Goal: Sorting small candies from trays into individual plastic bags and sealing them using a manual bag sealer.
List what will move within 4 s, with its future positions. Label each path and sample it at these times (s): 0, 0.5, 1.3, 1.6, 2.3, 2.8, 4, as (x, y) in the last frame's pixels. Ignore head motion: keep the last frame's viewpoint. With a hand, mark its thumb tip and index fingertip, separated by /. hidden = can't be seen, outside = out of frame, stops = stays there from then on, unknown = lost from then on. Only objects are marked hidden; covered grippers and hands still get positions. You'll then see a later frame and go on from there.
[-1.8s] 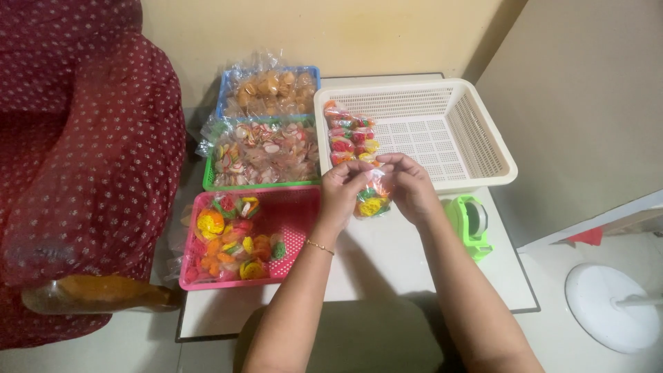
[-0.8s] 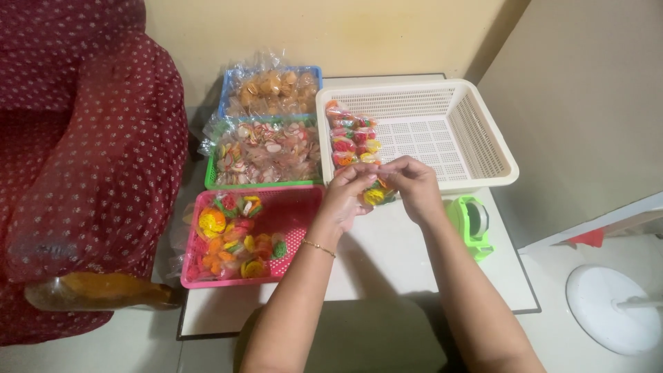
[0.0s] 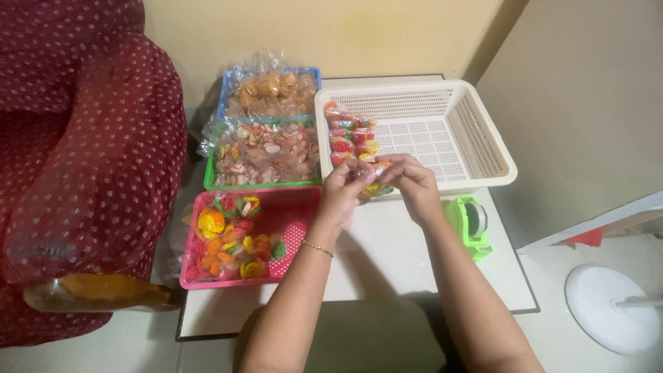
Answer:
clear bag of orange, yellow and green candies: (376, 180) (381, 177) (404, 188) (401, 186) (400, 183) (399, 179) (394, 172)
left hand: (374, 173)/(368, 166) (382, 176)/(377, 162) (402, 188)/(399, 176) (398, 187)/(396, 176) (399, 183)/(393, 171) (399, 183)/(393, 170) (391, 176)/(385, 165)
right hand: (389, 177)/(381, 182) (448, 173)/(441, 169) (480, 243)/(483, 244) (483, 252)/(483, 252) (485, 259)/(485, 261) (414, 198)/(427, 176) (396, 176)/(414, 170)

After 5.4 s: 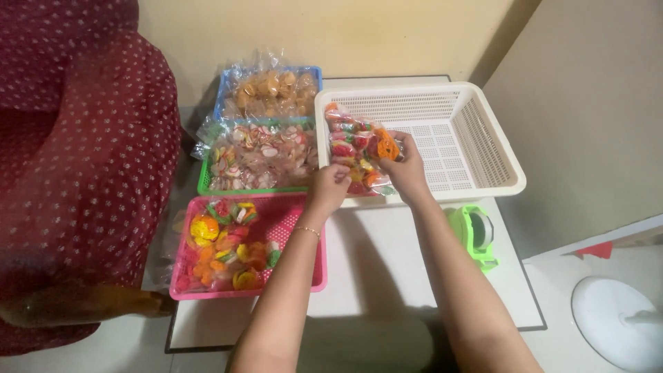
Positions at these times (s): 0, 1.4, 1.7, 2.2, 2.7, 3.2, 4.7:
clear bag of orange, yellow and green candies: (384, 146) (381, 165) (374, 164) (385, 162) (379, 165) (351, 181) (376, 182)
left hand: (353, 180)/(350, 171) (358, 153)/(345, 144) (363, 154)/(355, 159) (356, 199)/(360, 186) (348, 196)/(353, 201) (336, 186)/(342, 166) (234, 214)/(236, 205)
right hand: (378, 162)/(389, 137) (380, 175)/(386, 160) (368, 173)/(377, 162) (381, 171)/(392, 159) (376, 175)/(385, 157) (356, 191)/(349, 176) (254, 212)/(243, 194)

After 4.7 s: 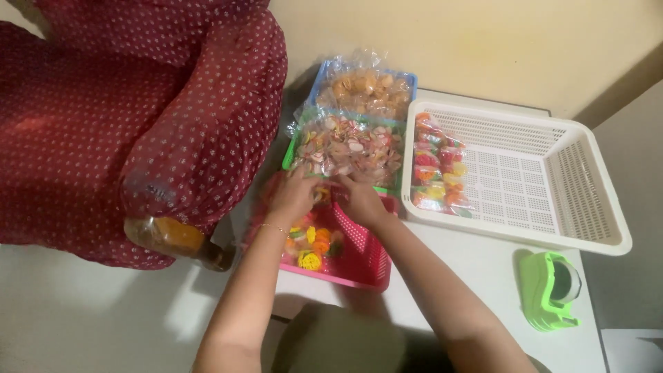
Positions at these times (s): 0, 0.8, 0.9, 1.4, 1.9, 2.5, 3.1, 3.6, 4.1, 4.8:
clear bag of green, white and yellow candies: (323, 194) (366, 207) (391, 212) (465, 251) (467, 247) (458, 240) (450, 242) (449, 251) (457, 244) (458, 249)
left hand: (317, 195)/(321, 186) (358, 194)/(349, 199) (379, 200)/(369, 201) (477, 227)/(475, 223) (479, 231)/(454, 196) (463, 221)/(462, 221) (447, 208)/(447, 208) (448, 213)/(449, 210) (458, 215)/(459, 213) (463, 225)/(459, 220)
right hand: (339, 197)/(332, 178) (388, 194)/(387, 192) (413, 197)/(411, 189) (482, 224)/(472, 215) (494, 220)/(489, 223) (472, 232)/(471, 213) (463, 224)/(465, 232) (464, 230)/(467, 239) (475, 223)/(476, 233) (489, 224)/(488, 228)

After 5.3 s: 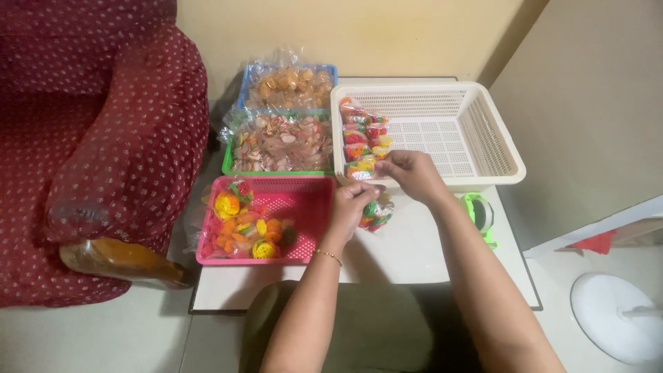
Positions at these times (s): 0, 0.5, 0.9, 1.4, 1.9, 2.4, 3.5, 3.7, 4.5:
clear bag of green, white and yellow candies: (376, 209) (378, 210) (384, 207) (380, 210) (373, 201) (373, 208) (364, 212) stops
left hand: (380, 192)/(381, 191) (378, 184)/(377, 181) (379, 184)/(378, 179) (385, 184)/(382, 181) (368, 175)/(366, 176) (372, 179)/(366, 173) (362, 176)/(360, 175) (364, 178)/(363, 176) (369, 185)/(368, 184)
right hand: (378, 167)/(380, 174) (394, 179)/(390, 178) (395, 175)/(391, 176) (387, 175)/(382, 173) (375, 179)/(375, 170) (374, 183)/(376, 178) (372, 197)/(366, 192) (367, 199)/(363, 197) (387, 187)/(383, 178)

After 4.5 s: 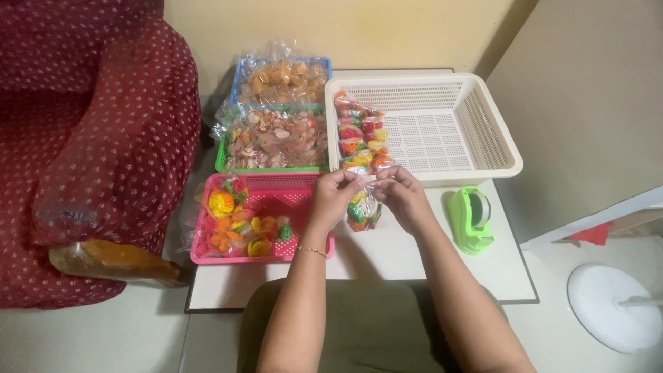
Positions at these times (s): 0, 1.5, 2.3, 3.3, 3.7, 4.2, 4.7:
right hand: (384, 185)/(380, 176) (374, 187)/(372, 175) (373, 193)/(375, 184) (380, 187)/(378, 172) (373, 194)/(373, 187) (373, 185)/(374, 180) (375, 184)/(372, 179)

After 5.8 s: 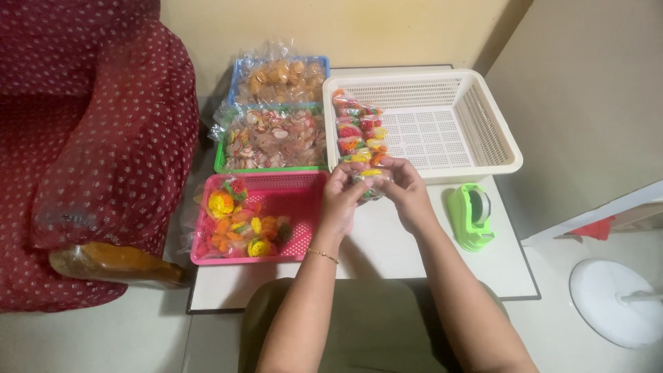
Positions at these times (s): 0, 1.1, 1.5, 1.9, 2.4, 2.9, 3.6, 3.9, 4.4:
clear bag of green, white and yellow candies: (370, 184) (385, 189) (387, 192) (386, 191) (387, 190) (388, 189) (389, 184) stops
left hand: (373, 180)/(362, 167) (380, 186)/(373, 172) (384, 188)/(378, 175) (384, 187)/(377, 174) (383, 187)/(375, 173) (383, 186)/(376, 173) (385, 186)/(378, 171) (388, 187)/(379, 170) (396, 187)/(388, 175)
right hand: (374, 181)/(381, 163) (485, 226)/(489, 228) (483, 229)/(485, 228) (480, 240)/(481, 239) (482, 237)/(485, 239) (484, 240)/(490, 241) (437, 206)/(438, 195) (400, 196)/(414, 169) (399, 182)/(415, 172)

